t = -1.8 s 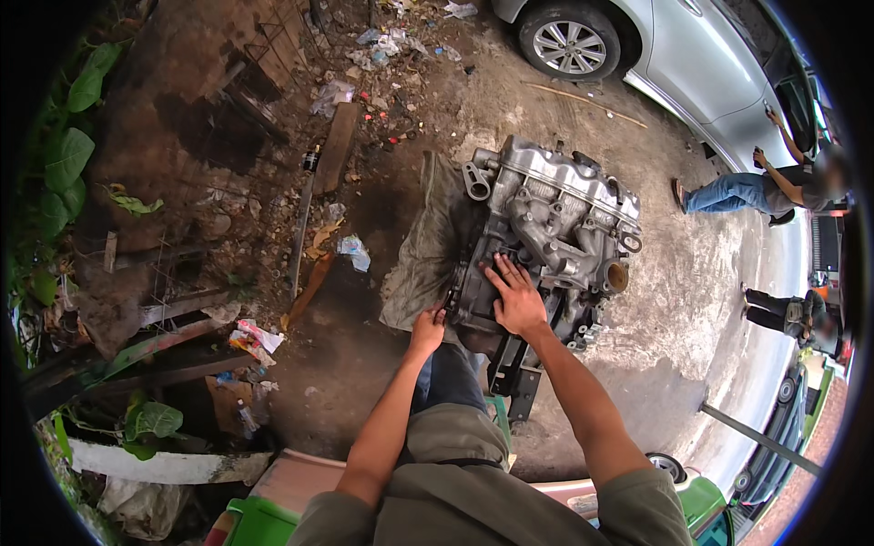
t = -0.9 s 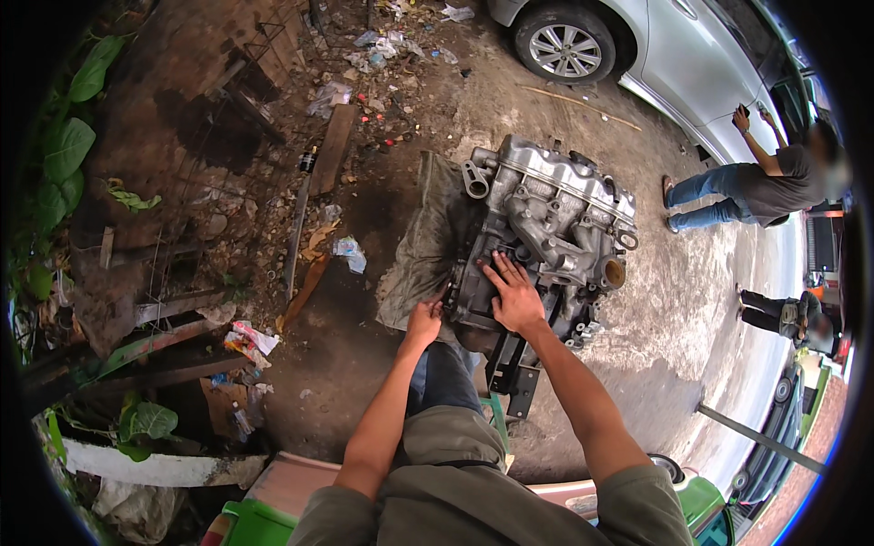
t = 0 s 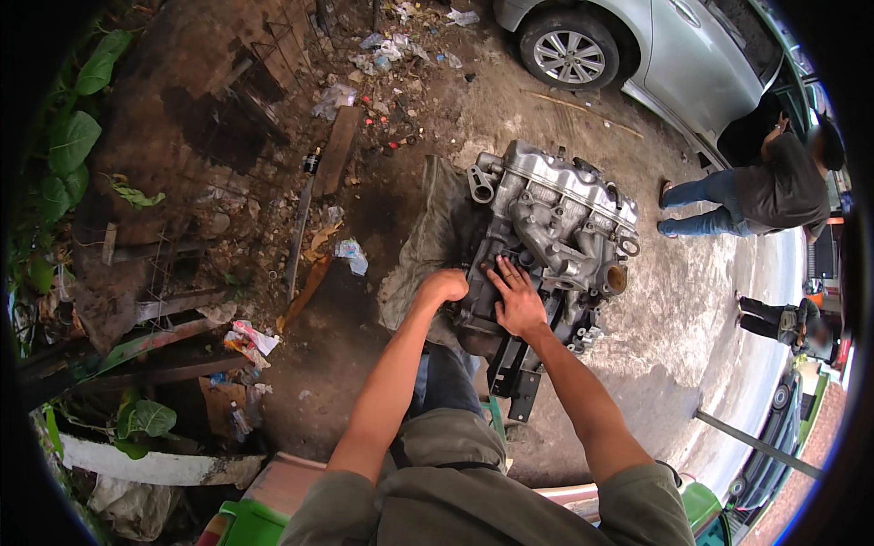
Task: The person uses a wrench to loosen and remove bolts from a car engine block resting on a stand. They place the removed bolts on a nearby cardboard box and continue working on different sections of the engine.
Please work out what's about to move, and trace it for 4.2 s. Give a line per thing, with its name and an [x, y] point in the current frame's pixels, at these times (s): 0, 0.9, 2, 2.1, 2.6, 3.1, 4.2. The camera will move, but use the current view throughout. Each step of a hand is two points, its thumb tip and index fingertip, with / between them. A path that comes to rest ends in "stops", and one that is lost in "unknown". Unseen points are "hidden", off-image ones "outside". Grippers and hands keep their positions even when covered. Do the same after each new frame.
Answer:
small steel combination wrench: [460, 278] [440, 303] [444, 309] [444, 309] [450, 289] [439, 301] [449, 281]
left hand: [454, 289]/[450, 294] [441, 304]/[444, 302] [441, 309]/[449, 299] [442, 309]/[449, 297] [445, 285]/[444, 292] [439, 305]/[448, 286] [440, 282]/[439, 287]

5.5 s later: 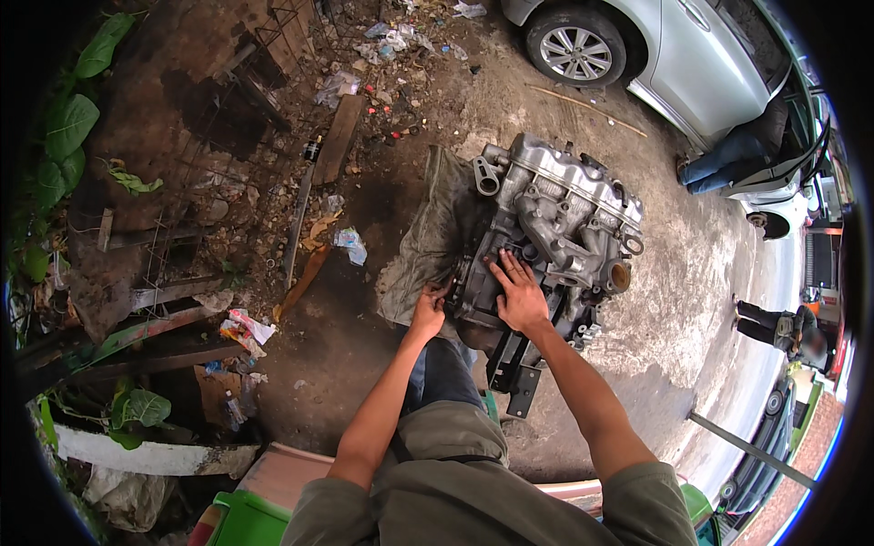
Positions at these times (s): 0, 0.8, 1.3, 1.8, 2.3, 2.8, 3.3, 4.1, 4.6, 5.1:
small steel combination wrench: [442, 289] [443, 295] [444, 292] [441, 242] [441, 285] [442, 290] [451, 269] [440, 294] [442, 295] [459, 266]
left hand: [435, 305]/[453, 279] [438, 310]/[452, 291] [442, 305]/[452, 289] [431, 255]/[442, 248] [435, 297]/[450, 274] [438, 303]/[453, 281] [441, 269]/[439, 275] [441, 298]/[444, 285] [439, 302]/[447, 286] [450, 281]/[447, 281]

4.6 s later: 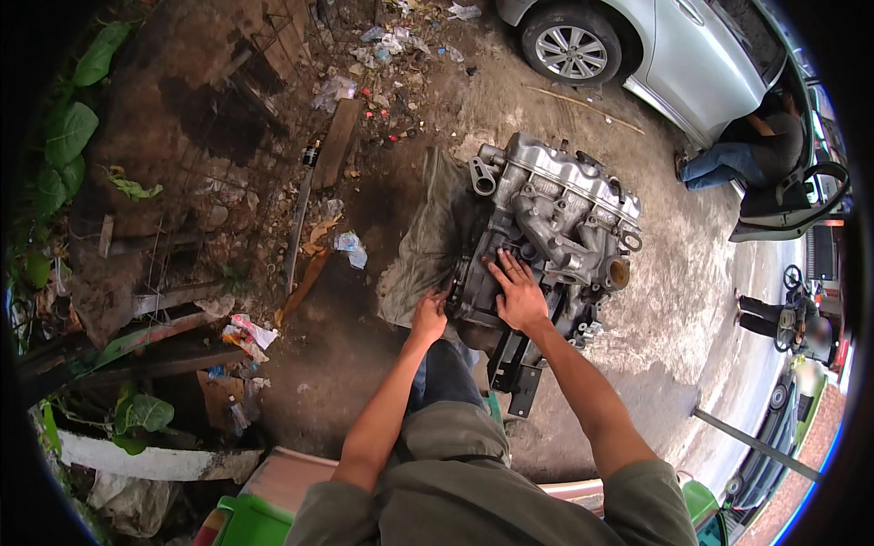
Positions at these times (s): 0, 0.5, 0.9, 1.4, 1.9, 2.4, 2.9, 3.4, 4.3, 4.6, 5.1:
small steel combination wrench: [442, 296] [458, 267] [430, 275] [443, 300] [443, 297] [445, 292] [453, 264] [455, 243] [432, 295] [437, 300] [446, 298]
left hand: [439, 303]/[447, 287] [449, 281]/[446, 282] [428, 284]/[427, 279] [444, 305]/[445, 286] [441, 306]/[448, 287] [442, 308]/[450, 291] [457, 281]/[451, 276] [461, 254]/[453, 253] [442, 287]/[440, 293] [448, 289]/[445, 294] [450, 294]/[448, 291]

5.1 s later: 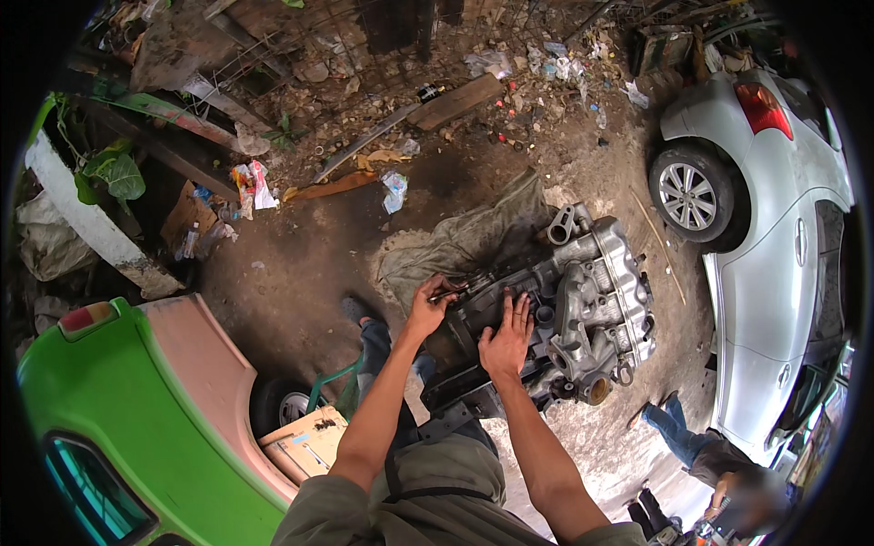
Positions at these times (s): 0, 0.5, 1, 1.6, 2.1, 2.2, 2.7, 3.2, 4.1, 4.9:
small steel combination wrench: [445, 293] [484, 261] [456, 280] [438, 257] [438, 266] [438, 270] [436, 289] [446, 290] [444, 283] [436, 262]
left hand: [451, 294]/[452, 290] [481, 275]/[470, 267] [460, 272]/[455, 278] [438, 262]/[441, 268] [447, 273]/[444, 268] [448, 276]/[444, 270] [451, 288]/[445, 285] [448, 294]/[451, 289] [458, 272]/[451, 274] [441, 269]/[444, 267]

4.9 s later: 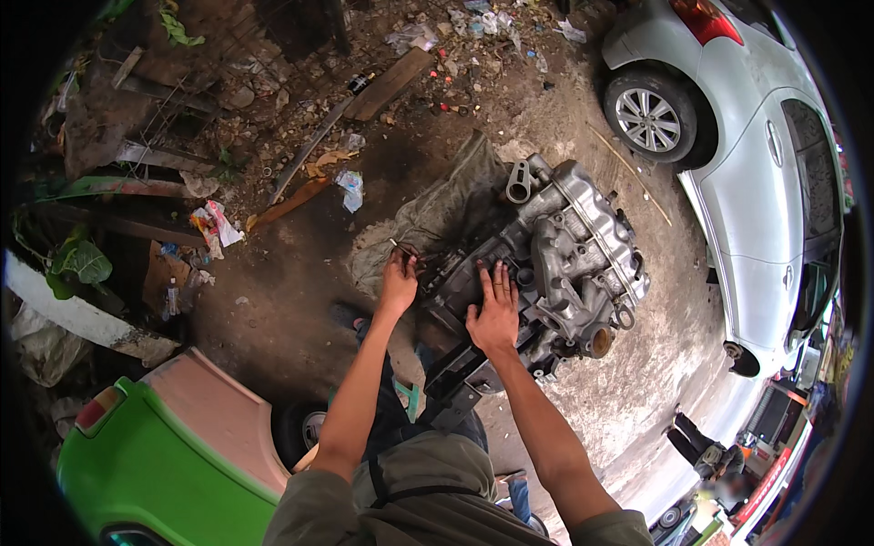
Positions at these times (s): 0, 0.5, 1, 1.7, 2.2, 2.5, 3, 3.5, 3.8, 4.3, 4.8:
small steel combination wrench: [404, 251] [418, 267] [441, 256] [427, 265] [413, 238] [411, 245] [410, 263] [421, 278] [440, 262] [425, 265] [399, 242]
left hand: [411, 257]/[414, 255] [423, 273]/[427, 269] [435, 264]/[443, 254] [434, 252]/[432, 258] [414, 244]/[415, 249] [412, 252]/[415, 253] [425, 266]/[422, 263] [428, 279]/[427, 273] [437, 264]/[437, 257] [432, 254]/[430, 259] [408, 245]/[409, 257]

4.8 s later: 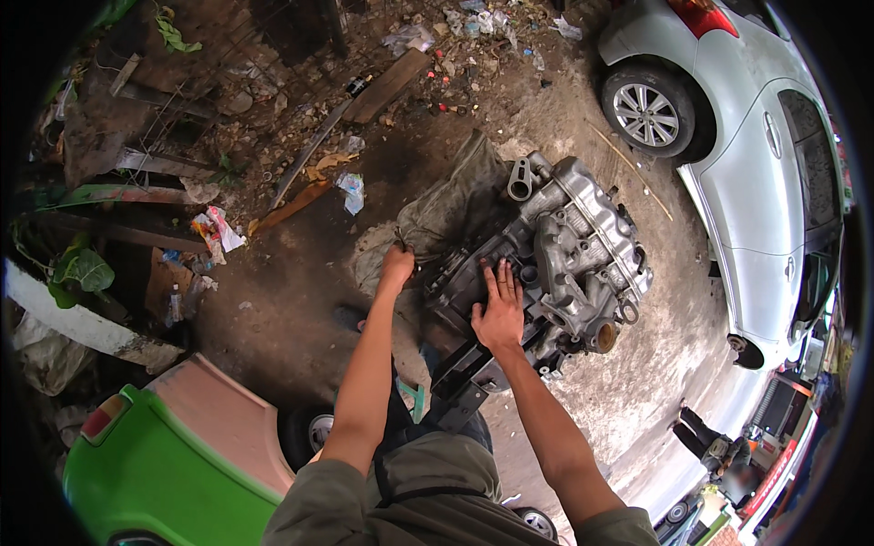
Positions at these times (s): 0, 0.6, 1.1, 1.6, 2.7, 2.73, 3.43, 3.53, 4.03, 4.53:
small steel combination wrench: [402, 243] [410, 271] [420, 272] [432, 271] [395, 260] [399, 262] [412, 278] [415, 280] [422, 281] [449, 235]
left hand: [411, 245]/[412, 257] [427, 269]/[425, 271] [432, 267]/[426, 266] [432, 273]/[431, 261] [402, 259]/[404, 259] [404, 259]/[406, 258] [422, 275]/[427, 273] [421, 280]/[427, 275] [418, 284]/[431, 275] [448, 245]/[436, 245]

